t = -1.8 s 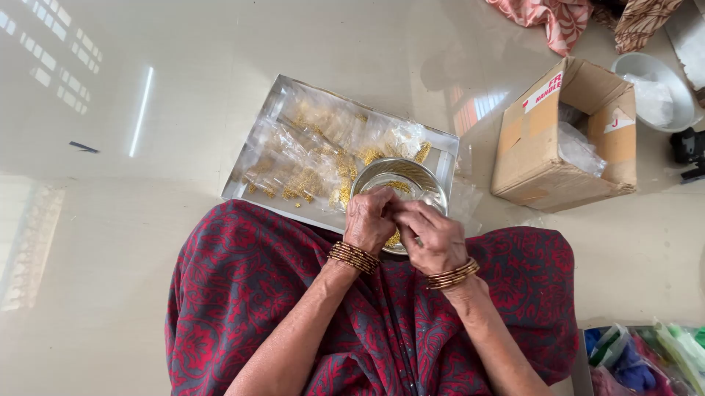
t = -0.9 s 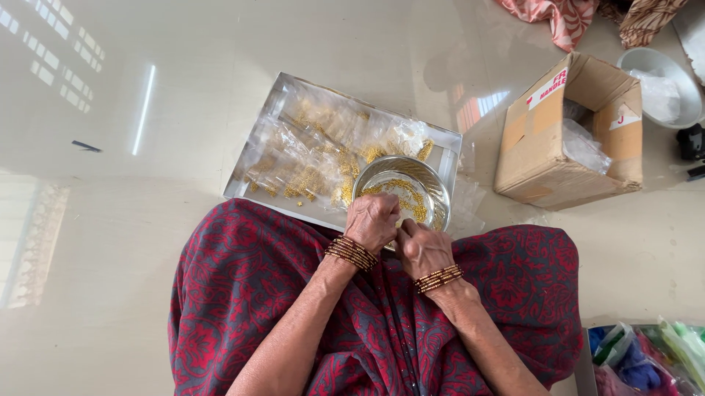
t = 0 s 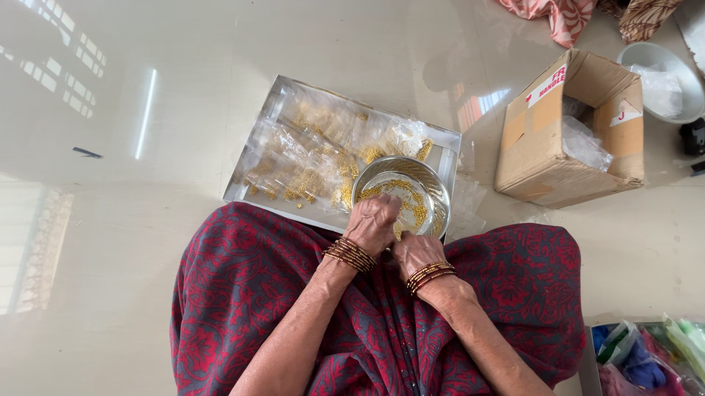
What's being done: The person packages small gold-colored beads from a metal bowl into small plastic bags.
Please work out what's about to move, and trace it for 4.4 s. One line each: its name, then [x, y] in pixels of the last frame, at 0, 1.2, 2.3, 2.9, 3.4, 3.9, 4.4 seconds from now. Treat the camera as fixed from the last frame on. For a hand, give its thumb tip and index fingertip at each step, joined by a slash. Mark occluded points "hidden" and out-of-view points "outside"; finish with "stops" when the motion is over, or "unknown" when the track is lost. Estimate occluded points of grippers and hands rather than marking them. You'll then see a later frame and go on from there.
small clear plastic bag: [398, 228] [371, 180] [380, 178] [390, 172] [395, 171] [390, 174] [387, 200]
left hand: [388, 221]/[393, 209] [356, 173]/[354, 183] [363, 175]/[364, 173] [374, 177]/[372, 179] [383, 172]/[380, 174] [375, 174]/[374, 177] [374, 198]/[374, 194]
right hand: [404, 255]/[403, 251] [430, 233]/[446, 229] [392, 208]/[383, 190] [385, 241]/[412, 225] [381, 230]/[390, 234] [375, 224]/[373, 224] [400, 223]/[401, 222]

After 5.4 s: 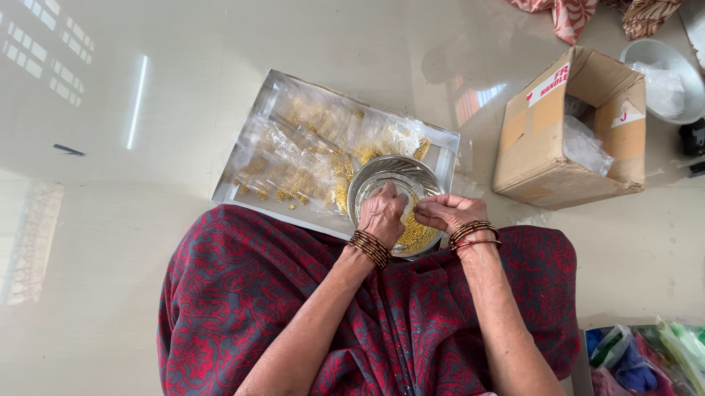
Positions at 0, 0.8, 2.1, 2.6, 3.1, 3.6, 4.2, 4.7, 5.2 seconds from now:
small clear plastic bag: [402, 201] [404, 207] [403, 214] [403, 214] [402, 216] [403, 214] [404, 211] [404, 209] [398, 202]
left hand: [397, 217]/[403, 204] [392, 227]/[395, 211] [396, 224]/[397, 217] [398, 224]/[402, 213] [398, 226]/[397, 216] [397, 219]/[398, 211] [402, 216]/[401, 207] [407, 211]/[403, 201] [386, 203]/[395, 194]
right hand: [425, 204]/[424, 202] [426, 205]/[425, 203] [410, 208]/[409, 204] [411, 207]/[413, 203] [403, 208]/[406, 205] [403, 206]/[406, 201] [404, 205]/[409, 199] [409, 201]/[404, 196] [398, 225]/[407, 198]

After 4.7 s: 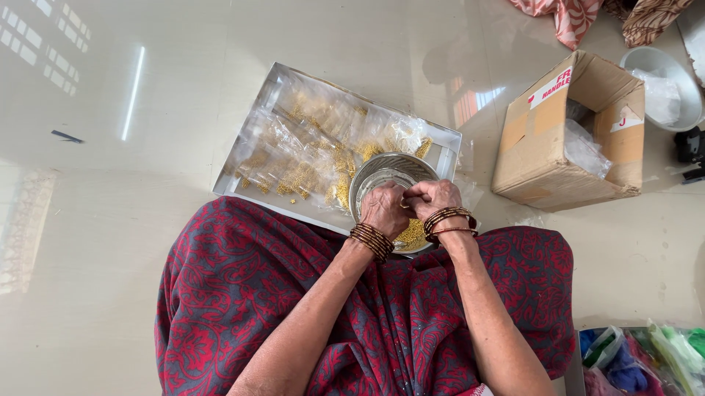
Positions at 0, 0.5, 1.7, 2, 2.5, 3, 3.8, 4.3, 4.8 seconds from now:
small clear plastic bag: [405, 207] [400, 199] [409, 192] [406, 194] [410, 204] [406, 195] [420, 179] [454, 155] [416, 146]
left hand: [408, 209]/[404, 199] [388, 200]/[398, 191] [384, 170]/[391, 178] [393, 175]/[401, 180] [405, 181]/[413, 197] [387, 174]/[390, 182] [383, 176]/[390, 180] [391, 185]/[398, 190] [389, 183]/[396, 191]
right hand: [411, 199]/[406, 194] [398, 222]/[409, 196] [432, 196]/[431, 198] [424, 197]/[426, 194] [431, 186]/[431, 192] [441, 184]/[433, 184] [434, 191]/[432, 184] [467, 154]/[461, 148] [425, 154]/[428, 138]

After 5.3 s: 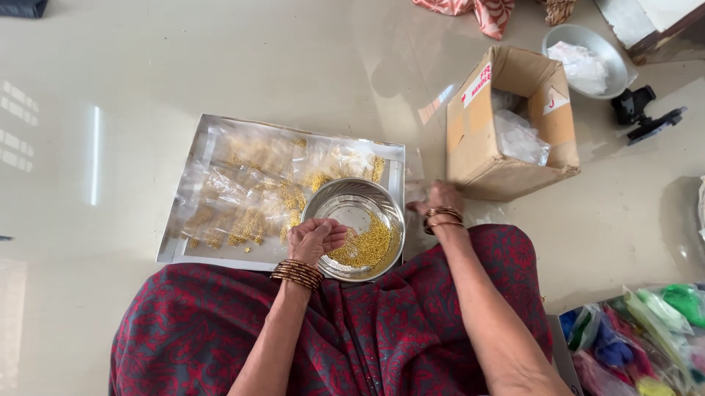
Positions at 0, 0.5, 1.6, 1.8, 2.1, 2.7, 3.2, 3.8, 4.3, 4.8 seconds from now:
small clear plastic bag: [416, 196] [427, 202] [425, 184] [429, 187] [372, 217] [358, 212] [356, 222] [360, 239] [353, 247] [347, 252]
left hand: [328, 220]/[335, 222] [323, 221]/[328, 224] [325, 222]/[332, 225] [341, 218]/[345, 221] [367, 234]/[368, 214] [361, 236]/[364, 217] [359, 243]/[363, 226] [348, 262]/[350, 247] [341, 257]/[346, 264] [337, 253]/[325, 245]
right hand: [412, 206]/[432, 193] [432, 198]/[436, 200] [441, 178]/[443, 177] [446, 185]/[445, 186] [390, 210]/[392, 209] [379, 208]/[381, 206] [380, 216]/[380, 216] [387, 221]/[383, 221] [368, 241]/[372, 244] [349, 246]/[365, 241]

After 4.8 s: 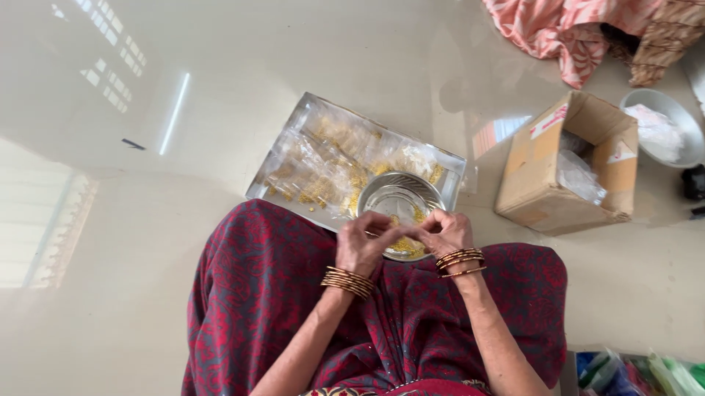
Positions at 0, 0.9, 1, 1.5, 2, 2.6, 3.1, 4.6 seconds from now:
small clear plastic bag: [405, 233] [396, 229] [397, 228] [407, 232] [399, 245] [395, 235] [370, 191] [382, 201]
left hand: [399, 230]/[388, 222] [377, 235]/[385, 209] [377, 236]/[389, 209] [392, 229]/[405, 220] [393, 239]/[404, 232] [383, 243]/[398, 237] [357, 195]/[362, 182] [367, 204]/[375, 183]
right hand: [407, 228]/[421, 230] [408, 232]/[413, 232] [403, 234]/[410, 230] [412, 231]/[417, 226] [405, 262]/[396, 250] [399, 264]/[393, 252] [416, 226]/[416, 218] [420, 225]/[405, 207]

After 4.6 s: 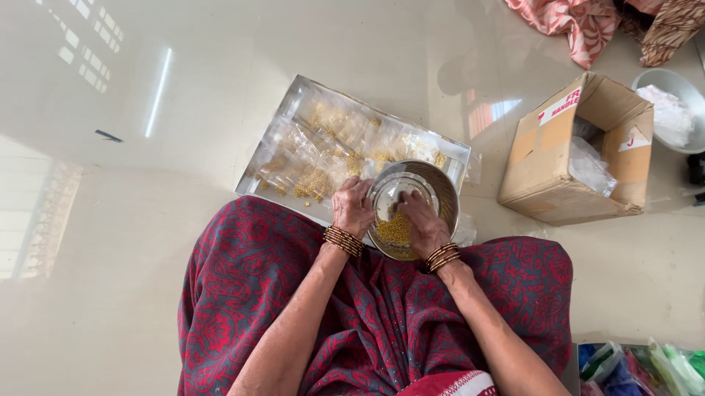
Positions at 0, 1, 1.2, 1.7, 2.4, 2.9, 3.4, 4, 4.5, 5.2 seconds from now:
small clear plastic bag: [380, 196] [373, 193] [376, 193] [376, 202] [387, 214] [394, 220] [398, 213] [399, 214] [400, 218] [389, 214]
left hand: [364, 200]/[372, 177] [363, 196]/[371, 181] [373, 196]/[370, 182] [366, 207]/[369, 189] [380, 207]/[373, 210] [380, 213]/[387, 211] [389, 220]/[392, 219] [404, 225]/[399, 217] [400, 227]/[394, 219] [377, 221]/[377, 216]
right hand: [419, 219]/[404, 201] [381, 247]/[407, 232] [380, 244]/[394, 240] [381, 226]/[379, 225] [415, 218]/[413, 214] [418, 211]/[417, 207] [409, 215]/[407, 209] [407, 220]/[408, 215] [406, 221]/[404, 214] [392, 246]/[408, 209]

